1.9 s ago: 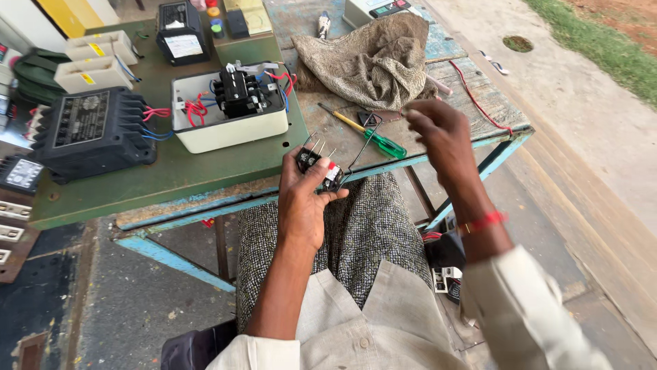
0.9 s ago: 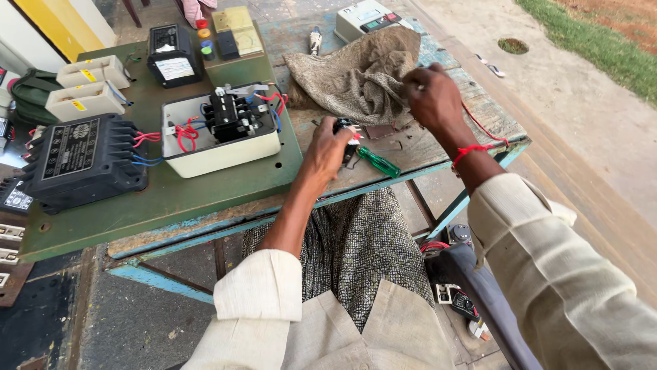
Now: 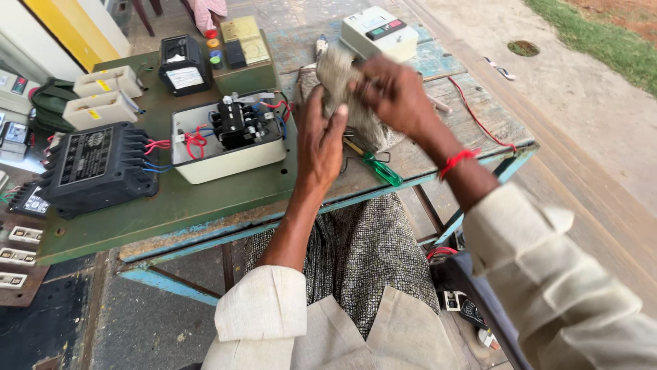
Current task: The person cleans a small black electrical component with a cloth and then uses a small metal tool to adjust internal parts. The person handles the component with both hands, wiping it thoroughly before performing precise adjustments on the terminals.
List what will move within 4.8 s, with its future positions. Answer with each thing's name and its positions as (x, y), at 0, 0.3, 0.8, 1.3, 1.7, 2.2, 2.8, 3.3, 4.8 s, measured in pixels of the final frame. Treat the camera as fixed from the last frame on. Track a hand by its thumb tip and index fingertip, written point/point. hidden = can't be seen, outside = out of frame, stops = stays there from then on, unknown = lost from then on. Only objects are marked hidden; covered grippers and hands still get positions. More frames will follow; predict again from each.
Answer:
small black slotted plate: hidden hidden hidden (380, 116) (376, 116) (368, 116) (361, 118) hidden (359, 128)
dirty beige cloth rag: (349, 95) (352, 94) (357, 101) (367, 108) (371, 110) (383, 128) (391, 119) (371, 115) (377, 127)
left hand: (342, 109)/(324, 85) (334, 99)/(339, 88) (347, 113)/(360, 115) (366, 116)/(373, 111) (371, 126)/(369, 88) (368, 127)/(370, 106) (359, 118)/(355, 116) (369, 131)/(373, 119) (355, 133)/(356, 118)
right hand: (358, 87)/(362, 80) (356, 107)/(351, 94) (362, 131)/(362, 117) (386, 116)/(379, 114) (380, 129)/(381, 106) (376, 125)/(389, 127) (418, 96)/(417, 121) (380, 121)/(387, 107) (391, 110)/(395, 107)

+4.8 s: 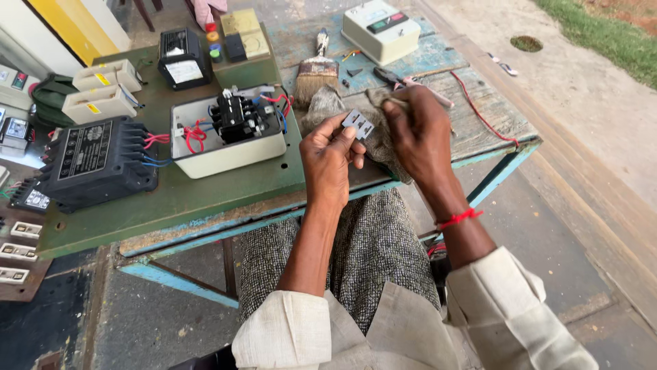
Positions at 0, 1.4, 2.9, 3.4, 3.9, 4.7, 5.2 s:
small black slotted plate: (357, 125) (359, 135) (357, 135) (362, 139) (361, 137) (359, 134) (355, 133)
dirty beige cloth rag: (376, 123) (356, 112) (374, 126) (362, 110) (364, 138) (380, 133) (359, 123)
left hand: (353, 130)/(354, 115) (360, 139)/(360, 129) (350, 127)/(359, 124) (352, 132)/(359, 128) (351, 149)/(354, 126) (365, 151)/(356, 118) (362, 151)/(349, 118)
right hand: (389, 107)/(394, 103) (369, 103)/(373, 104) (395, 77)/(390, 87) (382, 95)/(392, 114) (368, 115)/(353, 124) (392, 105)/(386, 103) (357, 131)/(363, 111)

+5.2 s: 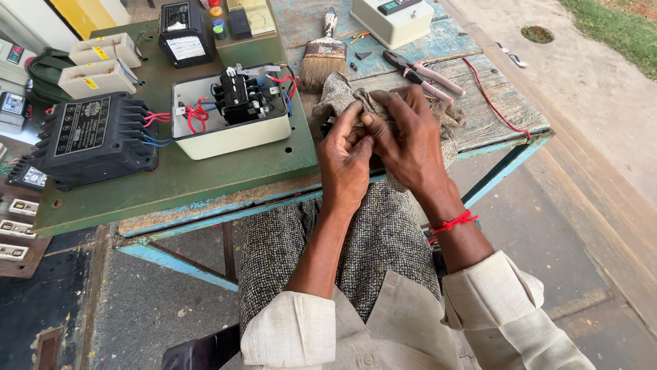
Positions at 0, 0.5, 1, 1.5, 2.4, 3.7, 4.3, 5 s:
small black slotted plate: (365, 119) (360, 117) (366, 117) (364, 115) (359, 116) (369, 126) (347, 112) (356, 109)
dirty beige cloth rag: (372, 108) (380, 116) (374, 110) (375, 109) (370, 112) (386, 143) (381, 120) (390, 127)
left hand: (372, 139)/(360, 103) (359, 128)/(354, 104) (367, 130)/(368, 114) (366, 125)/(364, 108) (359, 125)/(359, 115) (362, 131)/(360, 124) (338, 115)/(340, 113) (346, 113)/(350, 111)
right hand: (369, 116)/(376, 95) (371, 137)/(374, 122) (382, 119)/(385, 115) (376, 110)/(382, 108) (373, 112)/(379, 108) (386, 108)/(386, 108) (359, 127)/(366, 126) (378, 125)/(384, 126)

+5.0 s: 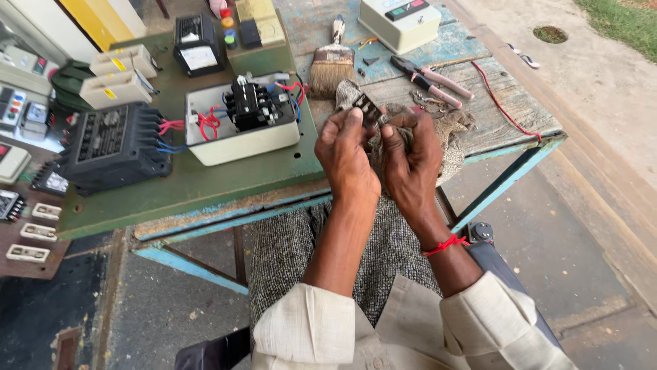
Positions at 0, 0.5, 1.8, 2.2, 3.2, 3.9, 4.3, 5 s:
black relay with red and white button: hidden hidden hidden (363, 121) (363, 121) (363, 121) (354, 121) (328, 159)
small black slotted plate: (366, 110) (369, 115) (347, 118) (393, 127) (435, 149) (409, 120) (413, 120) (374, 132)
dirty beige cloth rag: (400, 128) (391, 140) (392, 66) (388, 80) stops
small reddish sandpaper piece: hidden hidden (417, 203) (417, 203) (463, 117) hidden hidden hidden
left hand: (356, 115)/(360, 112) (362, 119)/(362, 115) (341, 120)/(340, 118) (387, 134)/(388, 126) (429, 153)/(427, 148) (357, 126)/(359, 101) (341, 144)/(358, 105) (341, 188)/(329, 135)
right hand: (388, 126)/(394, 127) (390, 109)/(399, 108) (384, 105)/(393, 82) (388, 84)/(396, 63) (464, 114)/(463, 107) (411, 123)/(407, 125) (415, 121)/(416, 123) (385, 135)/(389, 124)

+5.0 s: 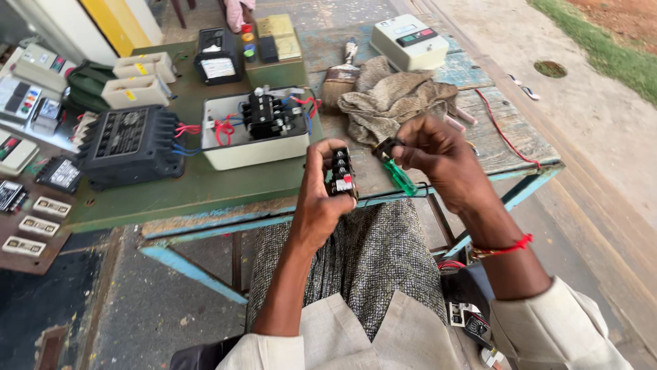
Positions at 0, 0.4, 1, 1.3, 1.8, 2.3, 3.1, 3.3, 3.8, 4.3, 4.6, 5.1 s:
black relay with red and white button: (341, 172) (330, 192) (331, 197) (312, 190) (345, 192) (370, 173) (366, 169) (367, 169) (370, 170) (371, 176) (367, 174) (339, 200)
small black slotted plate: (387, 149) (357, 163) (351, 174) (406, 132) (359, 163) stops
small reddish sandpaper piece: hidden hidden (429, 140) (429, 140) (429, 140) (431, 143) (444, 131) (422, 139) hidden hidden hidden (381, 199)
left hand: (351, 201)/(343, 149) (342, 213)/(323, 162) (348, 210)/(319, 164) (333, 207)/(306, 168) (365, 216)/(348, 175) (376, 192)/(367, 148) (371, 189)/(368, 146) (372, 189)/(364, 143) (381, 192)/(367, 143) (381, 199)/(373, 152) (383, 196)/(371, 147) (353, 215)/(340, 162)
right hand: (396, 152)/(401, 142) (375, 166)/(373, 154) (365, 184)/(371, 165) (417, 141)/(416, 128) (437, 125)/(437, 123) (433, 142)/(444, 141) (448, 104)/(458, 104) (424, 126)/(418, 122) (378, 152)/(385, 155) (369, 141)/(383, 143) (399, 124)/(395, 129) (381, 189)/(377, 178)

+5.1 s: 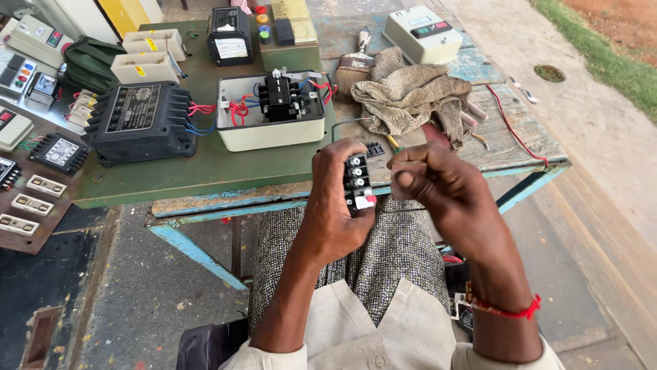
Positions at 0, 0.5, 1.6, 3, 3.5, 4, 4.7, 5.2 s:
black relay with red and white button: (357, 184) (366, 192) (367, 199) (371, 201) (371, 198) (370, 198) (373, 200) (377, 204)
left hand: (368, 200)/(361, 145) (370, 214)/(367, 153) (380, 212)/(366, 159) (381, 216)/(369, 161) (382, 214)/(370, 161) (383, 212)/(369, 158) (387, 207)/(374, 159) (387, 216)/(375, 166)
right hand: (400, 174)/(396, 164) (389, 177)/(389, 176) (386, 167)/(397, 180) (385, 165)/(401, 182) (386, 165)/(404, 181) (385, 166)/(402, 180) (384, 165)/(403, 179) (387, 166)/(408, 180)

